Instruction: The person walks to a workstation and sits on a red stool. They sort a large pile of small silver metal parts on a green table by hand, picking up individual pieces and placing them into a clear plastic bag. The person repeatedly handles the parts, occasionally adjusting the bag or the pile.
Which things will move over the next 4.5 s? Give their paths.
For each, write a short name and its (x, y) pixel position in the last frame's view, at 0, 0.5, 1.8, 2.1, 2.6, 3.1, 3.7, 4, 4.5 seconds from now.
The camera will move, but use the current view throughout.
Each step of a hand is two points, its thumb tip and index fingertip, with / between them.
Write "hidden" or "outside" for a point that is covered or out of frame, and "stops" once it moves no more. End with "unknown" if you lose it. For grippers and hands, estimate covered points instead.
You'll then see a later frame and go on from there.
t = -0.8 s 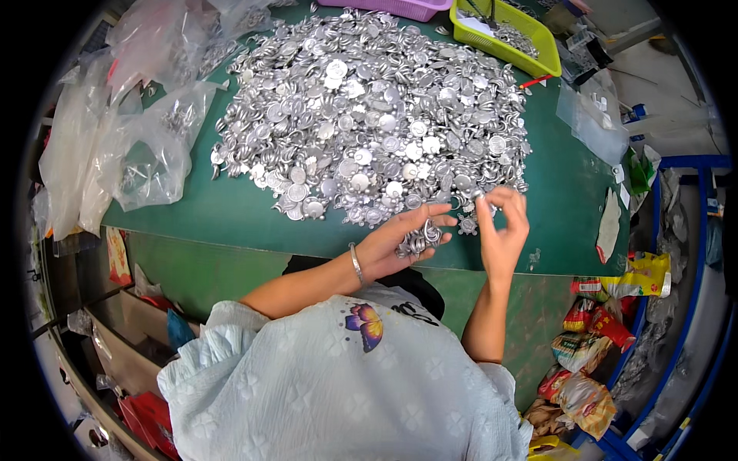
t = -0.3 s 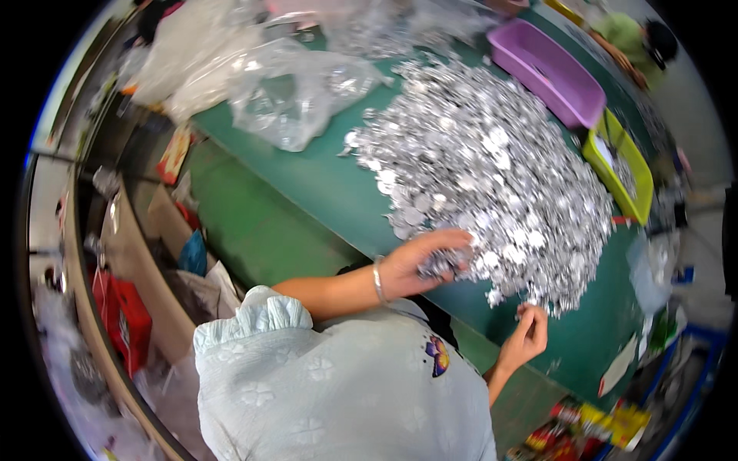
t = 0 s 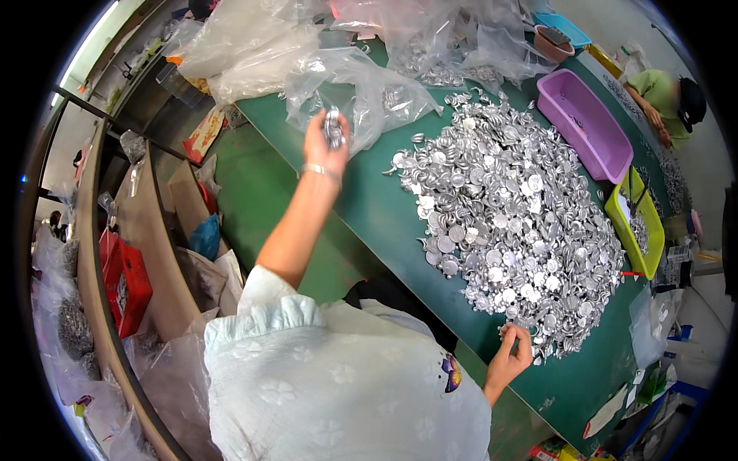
left hand: (322, 112)/(326, 114) (337, 117)/(329, 104) (432, 196)/(444, 187) (515, 261)/(529, 279) outside (419, 19)/(413, 6) (400, 12)/(398, 11) outside outside
right hand: (511, 330)/(507, 329) (509, 328)/(508, 326) (506, 316)/(500, 313) (515, 256)/(525, 233) (554, 311)/(538, 309) (556, 320)/(540, 319) (562, 309)/(543, 305) (555, 308)/(545, 305) (556, 322)/(547, 300)

